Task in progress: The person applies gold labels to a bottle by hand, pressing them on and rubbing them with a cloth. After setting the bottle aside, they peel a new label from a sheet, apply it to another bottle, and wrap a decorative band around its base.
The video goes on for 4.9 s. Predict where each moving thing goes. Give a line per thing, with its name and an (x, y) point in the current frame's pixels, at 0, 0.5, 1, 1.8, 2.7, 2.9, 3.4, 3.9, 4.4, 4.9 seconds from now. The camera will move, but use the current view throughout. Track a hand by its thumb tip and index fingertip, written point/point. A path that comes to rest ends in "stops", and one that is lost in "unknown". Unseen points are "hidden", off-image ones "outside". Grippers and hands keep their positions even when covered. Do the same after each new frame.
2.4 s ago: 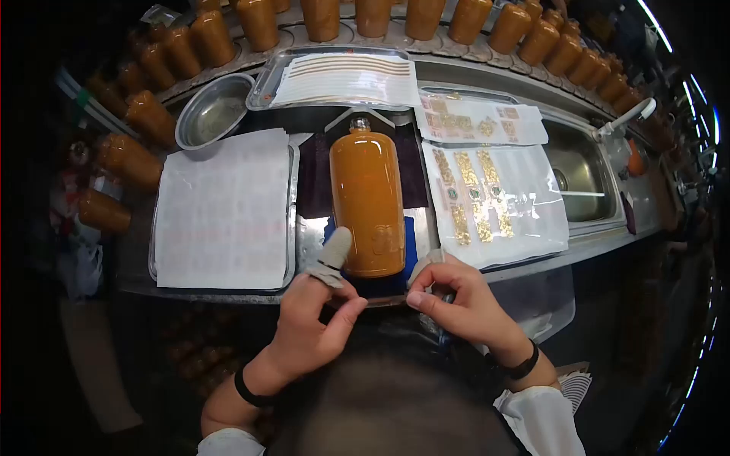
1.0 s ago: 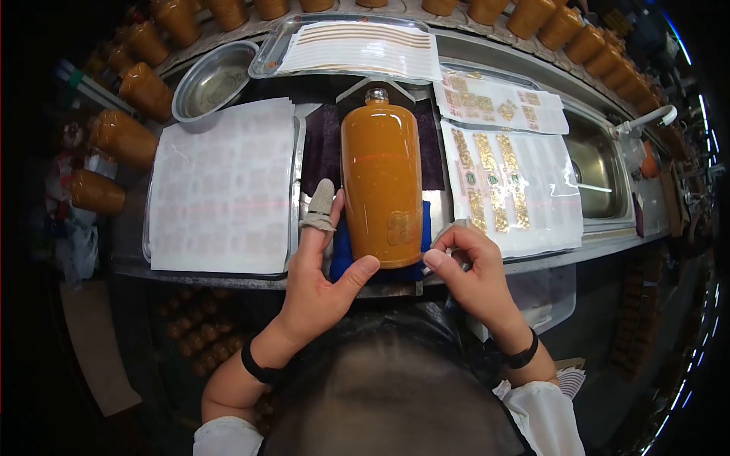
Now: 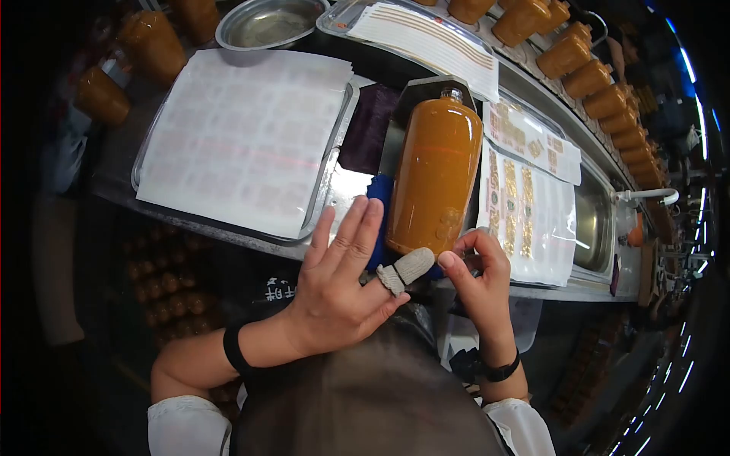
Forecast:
amber ceramic bottle: (435, 173) (435, 173) (420, 171) (417, 170) (425, 172) stops
thin gold band decal: (420, 254) (418, 258) (420, 257) (432, 257) (437, 254) (436, 255) (435, 257) (417, 254) (430, 254) (440, 255)
left hand: (397, 298)/(409, 258) (373, 292)/(374, 250) (379, 294)/(395, 255) (417, 253)/(437, 204) (400, 273)/(427, 252) (430, 259)/(461, 242) (379, 272)/(385, 235) (404, 270)/(436, 254) (405, 262)/(413, 216) (402, 262)/(428, 254)
right hand: (436, 256)/(457, 255) (432, 256)/(453, 255) (448, 258)/(450, 258) (456, 255)/(453, 259) (461, 262)/(467, 265) (456, 259)/(459, 259) (466, 269)/(471, 268) (460, 259)/(463, 258) stops

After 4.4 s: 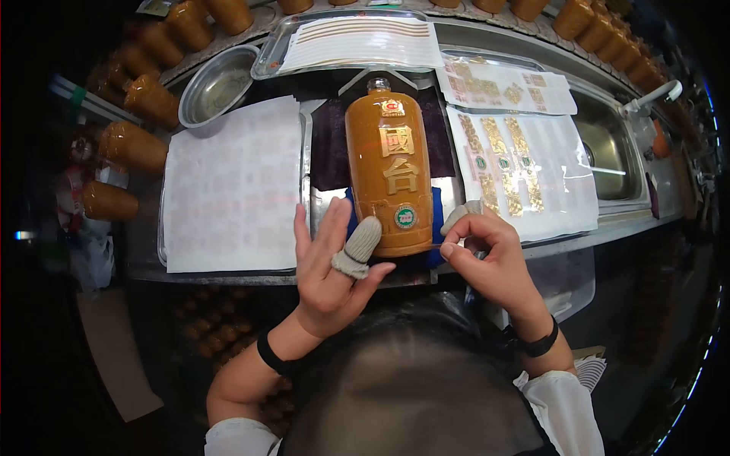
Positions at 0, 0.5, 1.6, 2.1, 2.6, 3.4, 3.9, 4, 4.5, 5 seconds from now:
left hand: (385, 265)/(367, 222) (384, 266)/(400, 252) (392, 264)/(408, 249) (391, 262)/(373, 216) (388, 267)/(400, 250) (383, 265)/(387, 244) (409, 250)/(405, 210) (403, 255)/(390, 212) (385, 264)/(394, 246) (413, 249)/(405, 202)

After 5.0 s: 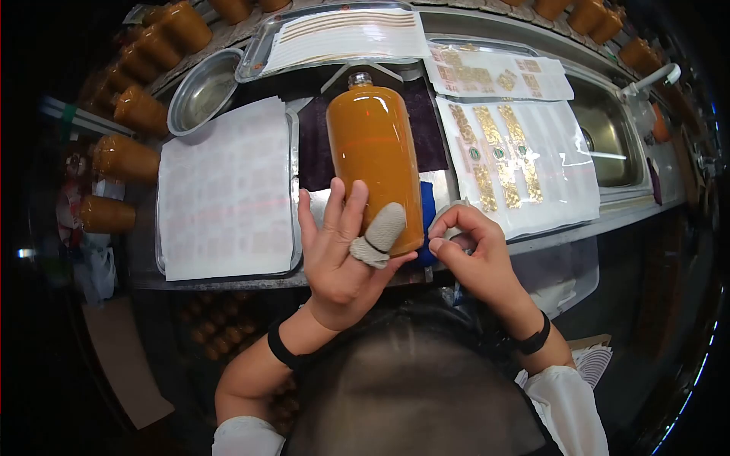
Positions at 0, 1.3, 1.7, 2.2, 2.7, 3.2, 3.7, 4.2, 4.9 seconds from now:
amber ceramic bottle: (375, 166) (383, 167) (384, 169) (385, 167) (382, 168) (383, 169) (366, 173) (392, 165) (385, 158)
left hand: (399, 251)/(386, 204) (370, 270)/(375, 249) (374, 267)/(382, 248) unknown
right hand: (435, 243)/(436, 237) (421, 242)/(431, 223) (417, 246)/(430, 222) (417, 243)/(431, 221) (432, 238)/(431, 221) (419, 293)/(393, 278) (428, 284)/(420, 263) (417, 299)/(393, 282) (524, 80)/(509, 62)

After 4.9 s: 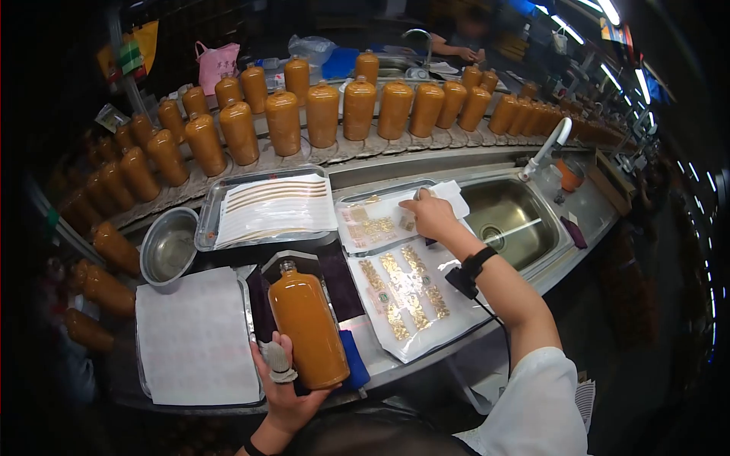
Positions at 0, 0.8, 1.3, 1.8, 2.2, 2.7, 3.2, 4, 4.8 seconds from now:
amber ceramic bottle: (308, 327) (298, 322) (277, 318) stops
rectangular gold character decal: (407, 220) (402, 222) (371, 250) (305, 346) (280, 338) (285, 310) stops
dark blue squeegee card: hidden (421, 230) (422, 280) (339, 387) (330, 397) hidden hidden hidden hidden
left hand: (336, 386)/(284, 341) (330, 381)/(280, 336) (273, 368)/(239, 329) (256, 331)/(234, 291) (260, 336)/(247, 297) (269, 311)/(263, 300) (260, 317)/(255, 289) (277, 329)/(255, 293) unknown
right hand: (418, 218)/(404, 206) (406, 210)/(409, 208) (392, 245)/(396, 245) (310, 349)/(312, 343) (298, 360)/(298, 354) (295, 317)/(310, 293) (303, 311)/(306, 290) (290, 325)/(307, 295) (291, 318)/(306, 294)

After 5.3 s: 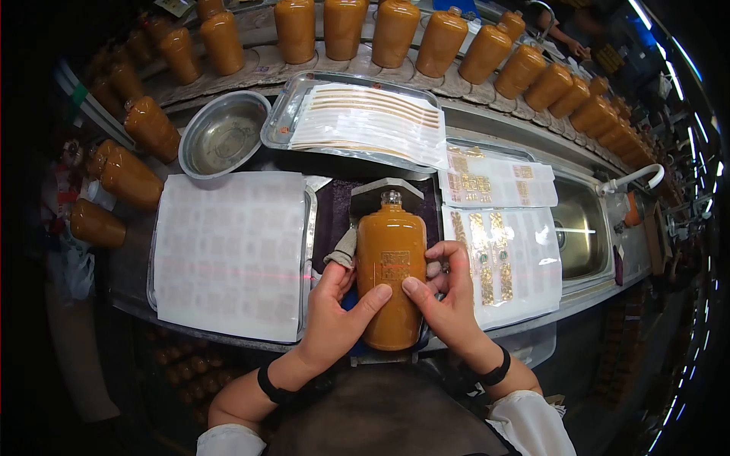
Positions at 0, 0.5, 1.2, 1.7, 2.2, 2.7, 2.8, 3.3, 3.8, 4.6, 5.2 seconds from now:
dark blue squeegee card: hidden hidden hidden hidden hidden hidden hidden hidden (470, 295) (434, 234) (430, 288)
right hand: (405, 281)/(427, 253) (406, 283)/(427, 253) (407, 281)/(429, 251) (406, 285)/(429, 253) (406, 281)/(431, 250) (408, 282)/(431, 253) (408, 282)/(431, 253) (408, 283)/(431, 254) (482, 236)/(470, 242) (426, 244)/(423, 224) (385, 355)/(367, 361)

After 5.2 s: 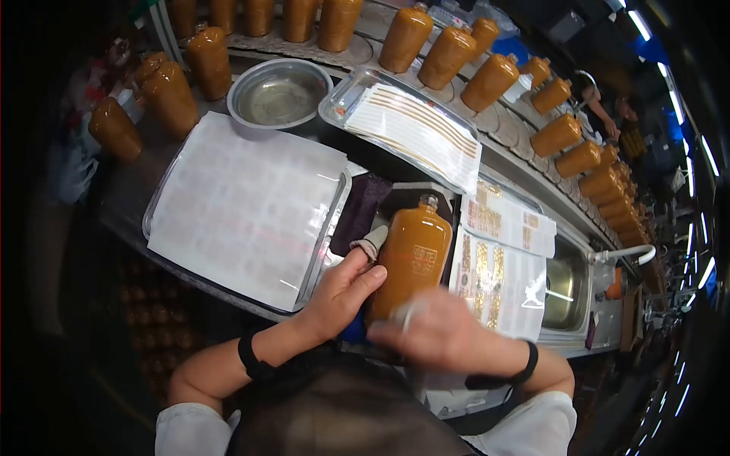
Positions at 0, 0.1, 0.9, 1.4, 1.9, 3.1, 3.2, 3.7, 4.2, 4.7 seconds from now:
amber ceramic bottle: (409, 269) (405, 271) (413, 267) (415, 275) (415, 272) (408, 277) (410, 277) (108, 333) (162, 315) (168, 313)
dark blue squeegee card: (452, 279) (448, 289) (426, 341) (477, 248) (407, 340) hidden hidden hidden hidden hidden
left hand: (382, 270)/(385, 230) (386, 272)/(387, 234) (393, 332)/(408, 299) (399, 257)/(388, 234) (380, 253)/(371, 208) (435, 201)/(437, 215) (429, 205)/(431, 213) (107, 336)/(94, 327) (173, 311)/(167, 310) (177, 308)/(174, 304)
right hand: (395, 334)/(382, 333) (432, 280)/(423, 268) (431, 343)/(437, 335) (475, 243)/(486, 236) (410, 359)/(415, 360) (394, 334)/(440, 290) (390, 341)/(436, 292) (280, 354)/(254, 280) (391, 331)/(405, 269) (356, 325)/(358, 260)

